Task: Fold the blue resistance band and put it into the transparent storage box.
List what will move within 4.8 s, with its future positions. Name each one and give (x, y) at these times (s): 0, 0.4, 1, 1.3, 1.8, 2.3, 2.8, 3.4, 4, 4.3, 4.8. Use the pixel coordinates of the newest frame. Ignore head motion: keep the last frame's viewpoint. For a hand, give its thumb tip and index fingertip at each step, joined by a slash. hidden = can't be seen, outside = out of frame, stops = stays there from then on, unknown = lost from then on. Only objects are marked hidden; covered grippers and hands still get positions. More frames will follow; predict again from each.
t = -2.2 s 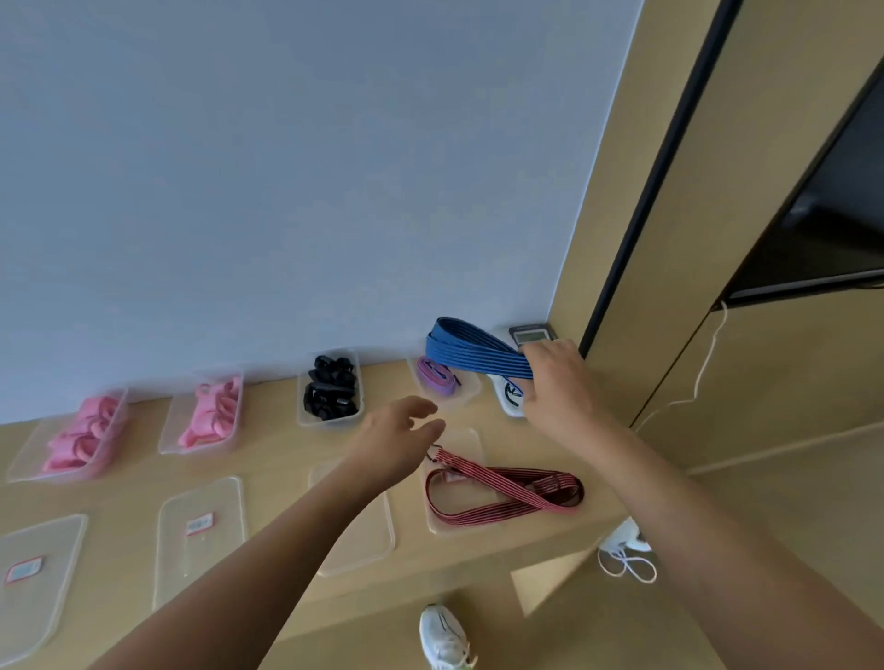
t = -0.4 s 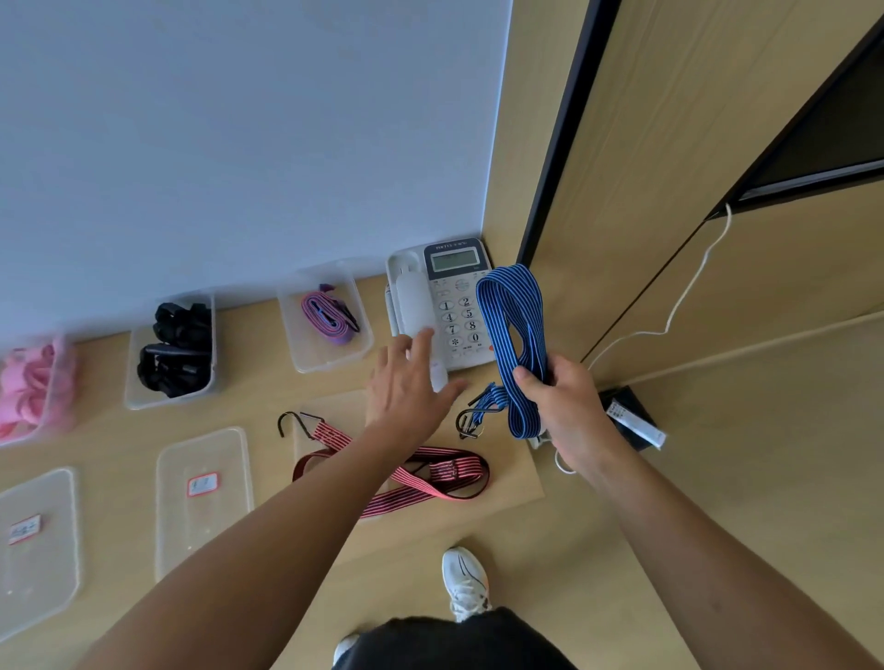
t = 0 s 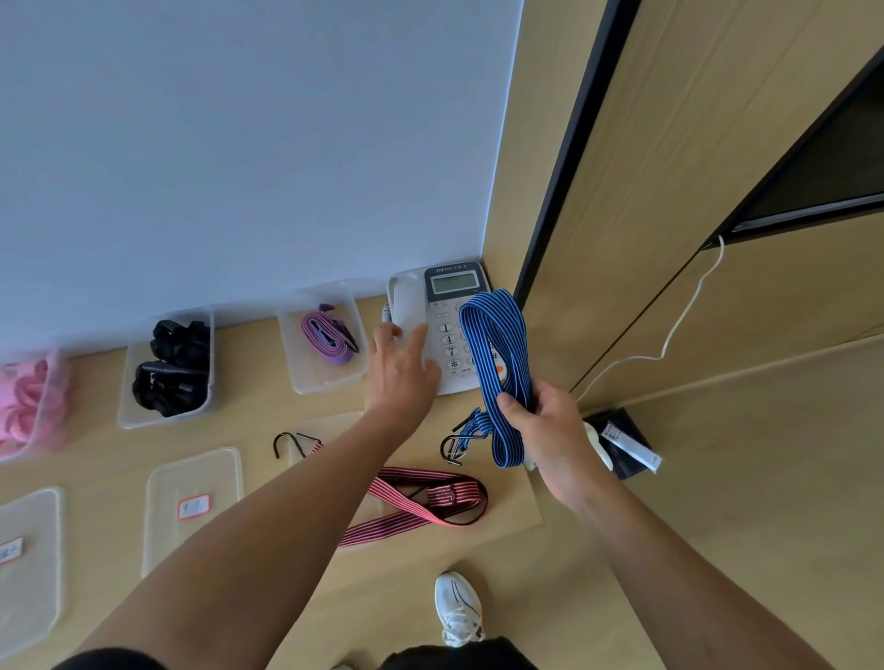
blue striped resistance band with hooks: (496, 373) (492, 368) (385, 515) outside outside outside outside outside outside outside outside
left hand: (425, 362)/(420, 329) (430, 348)/(416, 323) (277, 544)/(278, 543) outside outside outside outside outside outside outside outside
right hand: (499, 396)/(491, 386) (495, 393)/(487, 383) (378, 573)/(362, 554) outside outside outside outside outside outside outside outside

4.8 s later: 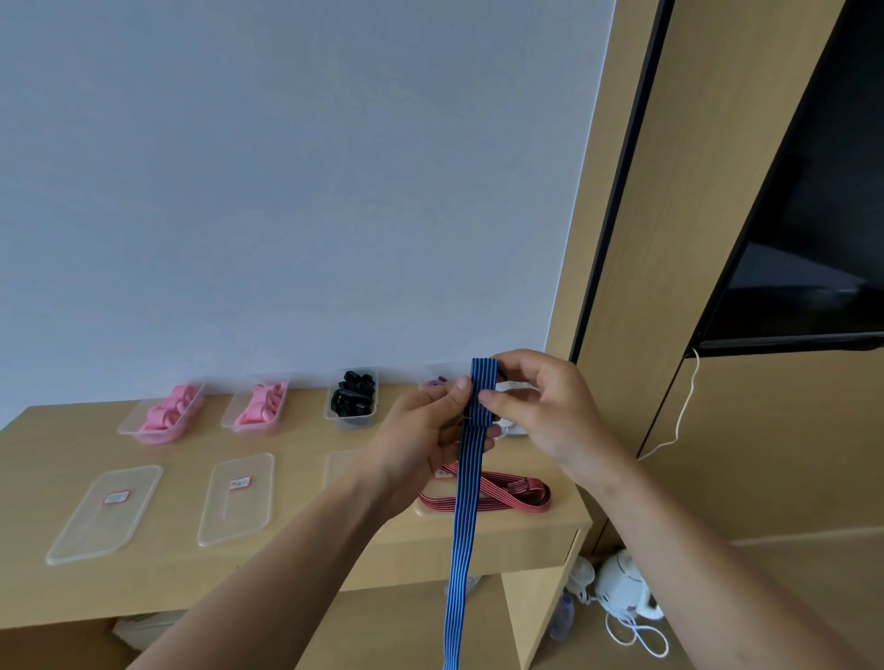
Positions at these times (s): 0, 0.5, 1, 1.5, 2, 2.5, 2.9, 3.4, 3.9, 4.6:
blue striped resistance band with hooks: (475, 428) (471, 426) (463, 440) (475, 457) (475, 450) (475, 455) (475, 459) (464, 449) (472, 436) (459, 465)
left hand: (468, 382)/(491, 402) (462, 393)/(487, 425) (454, 389)/(475, 398) (473, 413)/(490, 431) (468, 418)/(488, 451) (463, 422)/(487, 428) (472, 412)/(489, 425) (466, 411)/(479, 426) (459, 421)/(482, 448) (460, 427)/(474, 437)
right hand: (482, 391)/(480, 371) (483, 387)/(485, 367) (478, 432)/(465, 410) (480, 415)/(478, 397) (492, 412)/(486, 395) (501, 436)/(490, 414) (483, 458)/(479, 440) (465, 440)/(465, 405) (472, 425)/(469, 397) (485, 467)/(470, 454)

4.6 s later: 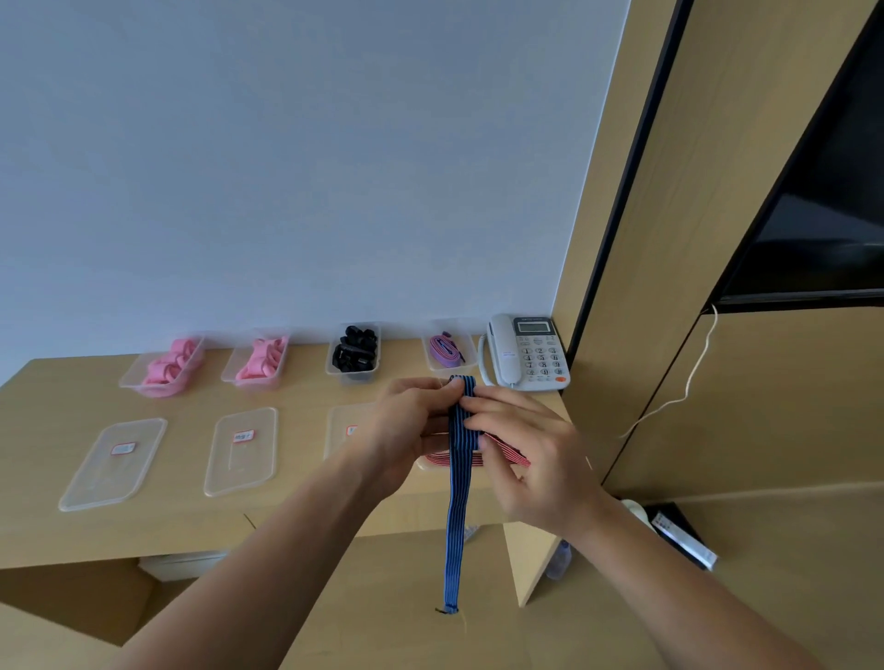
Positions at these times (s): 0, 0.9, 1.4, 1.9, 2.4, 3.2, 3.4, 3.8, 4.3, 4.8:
blue striped resistance band with hooks: (461, 426) (483, 402) (475, 430) (480, 427) (484, 407) (468, 423) (469, 425) (487, 404) (467, 423) (481, 426)
left hand: (463, 385)/(478, 397) (468, 389)/(497, 433) (467, 384)/(496, 404) (483, 397)/(498, 416) (463, 401)/(496, 448) (470, 410)/(489, 408) (477, 416)/(479, 406) (467, 389)/(497, 437) (460, 372)/(489, 394) (480, 396)/(488, 391)
right hand: (489, 427)/(473, 414) (487, 389)/(485, 354) (502, 431)/(481, 416) (479, 427)/(483, 386) (486, 403)/(491, 365) (465, 425)/(478, 368) (465, 425)/(465, 378) (488, 396)/(496, 354) (456, 442)/(467, 414) (483, 426)/(478, 388)

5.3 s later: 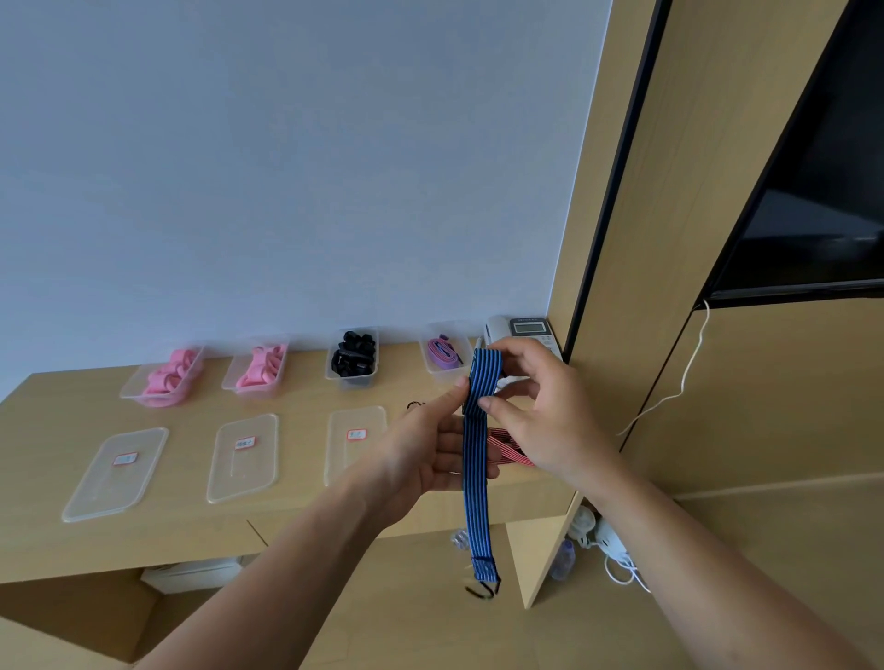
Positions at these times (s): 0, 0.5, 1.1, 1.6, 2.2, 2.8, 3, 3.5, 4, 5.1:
blue striped resistance band with hooks: (479, 398) (467, 413) (468, 420) (480, 389) (470, 413) (437, 275) (414, 226) (331, 207) (369, 299) (436, 354)
left hand: (467, 379)/(492, 437) (462, 374)/(483, 399) (478, 399)/(492, 407) (461, 384)/(497, 438) (463, 355)/(486, 378) (429, 230)/(443, 245) (396, 173)/(419, 191) (291, 147)/(321, 152) (353, 273)/(372, 277) (430, 372)/(424, 339)
right hand: (480, 398)/(483, 349) (459, 431)/(467, 387) (469, 422)/(462, 377) (486, 381)/(496, 334) (480, 431)/(473, 402) (455, 342)/(462, 315) (443, 297)/(440, 284) (378, 247)/(345, 204) (367, 292)/(376, 266) (438, 355)/(436, 349)

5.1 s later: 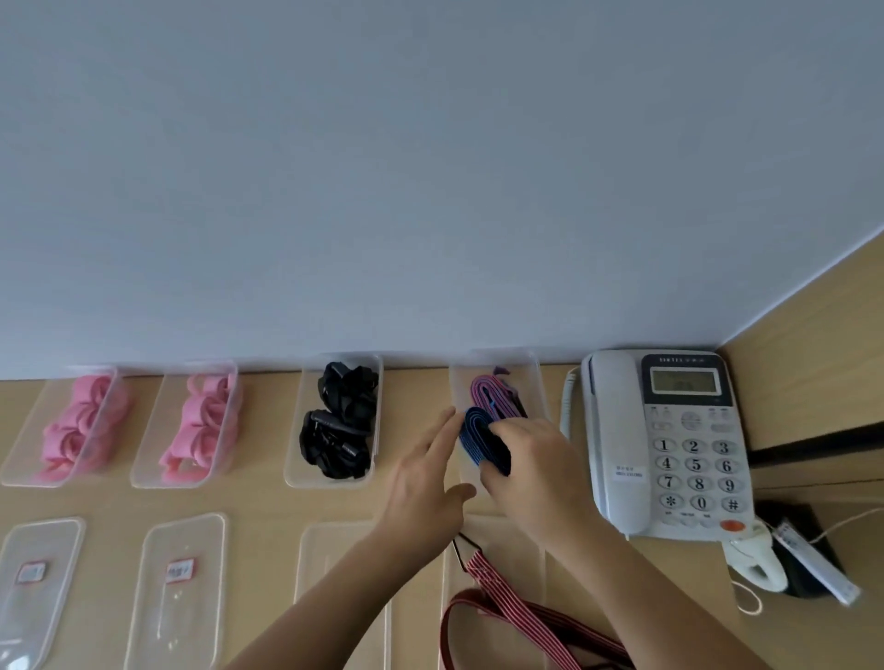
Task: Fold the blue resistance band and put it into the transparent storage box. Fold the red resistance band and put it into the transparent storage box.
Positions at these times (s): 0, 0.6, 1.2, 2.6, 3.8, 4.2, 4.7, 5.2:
blue striped resistance band with hooks: (483, 438) (478, 431) (491, 456) stops
left hand: (469, 488)/(463, 409) (471, 490)/(466, 421) (474, 489)/(476, 424) unknown
right hand: (486, 460)/(484, 437) (482, 443)/(486, 422) (516, 588)/(536, 537) unknown

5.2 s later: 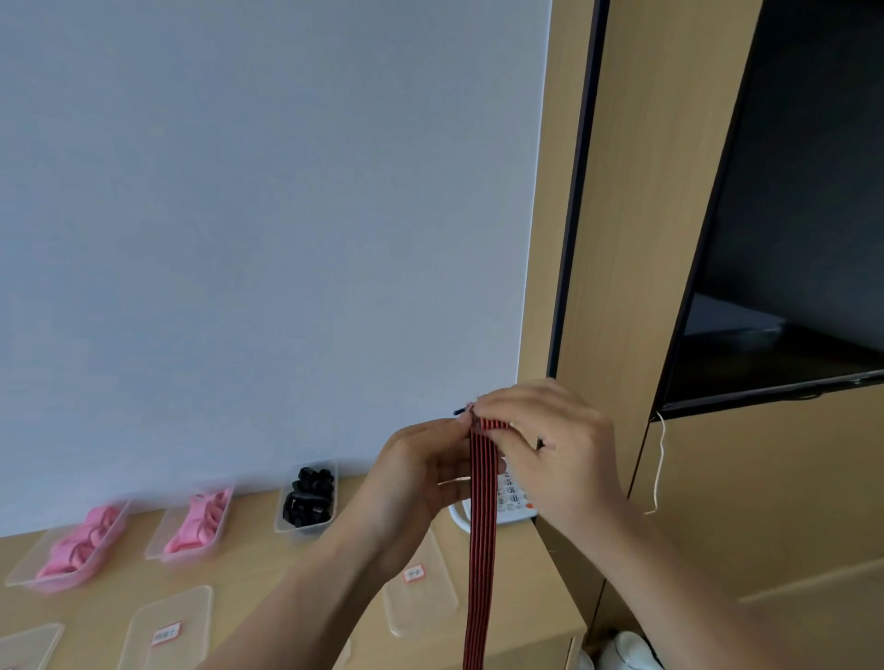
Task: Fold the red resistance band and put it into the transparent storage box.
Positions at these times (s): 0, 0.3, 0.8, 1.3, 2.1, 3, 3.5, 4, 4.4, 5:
red striped resistance band with hooks: (483, 472) (476, 454) (481, 468) (491, 491) (479, 496) (474, 500) (482, 500) (464, 514) (453, 519) (464, 521)
left hand: (471, 420)/(499, 441) (470, 413)/(490, 426) (473, 428)/(500, 458) (457, 425)/(516, 464) (446, 418)/(502, 462) (455, 445)/(494, 468) (456, 450)/(497, 492) (432, 445)/(483, 484) (428, 446)/(469, 478) (421, 439)/(478, 484)
right hand: (493, 414)/(485, 405) (477, 451)/(470, 433) (484, 450)/(480, 411) (506, 450)/(495, 444) (484, 487)/(480, 450) (485, 498)/(481, 487) (485, 489)/(482, 458) (483, 491)/(470, 477) (461, 513)/(452, 488) (462, 525)/(457, 476)

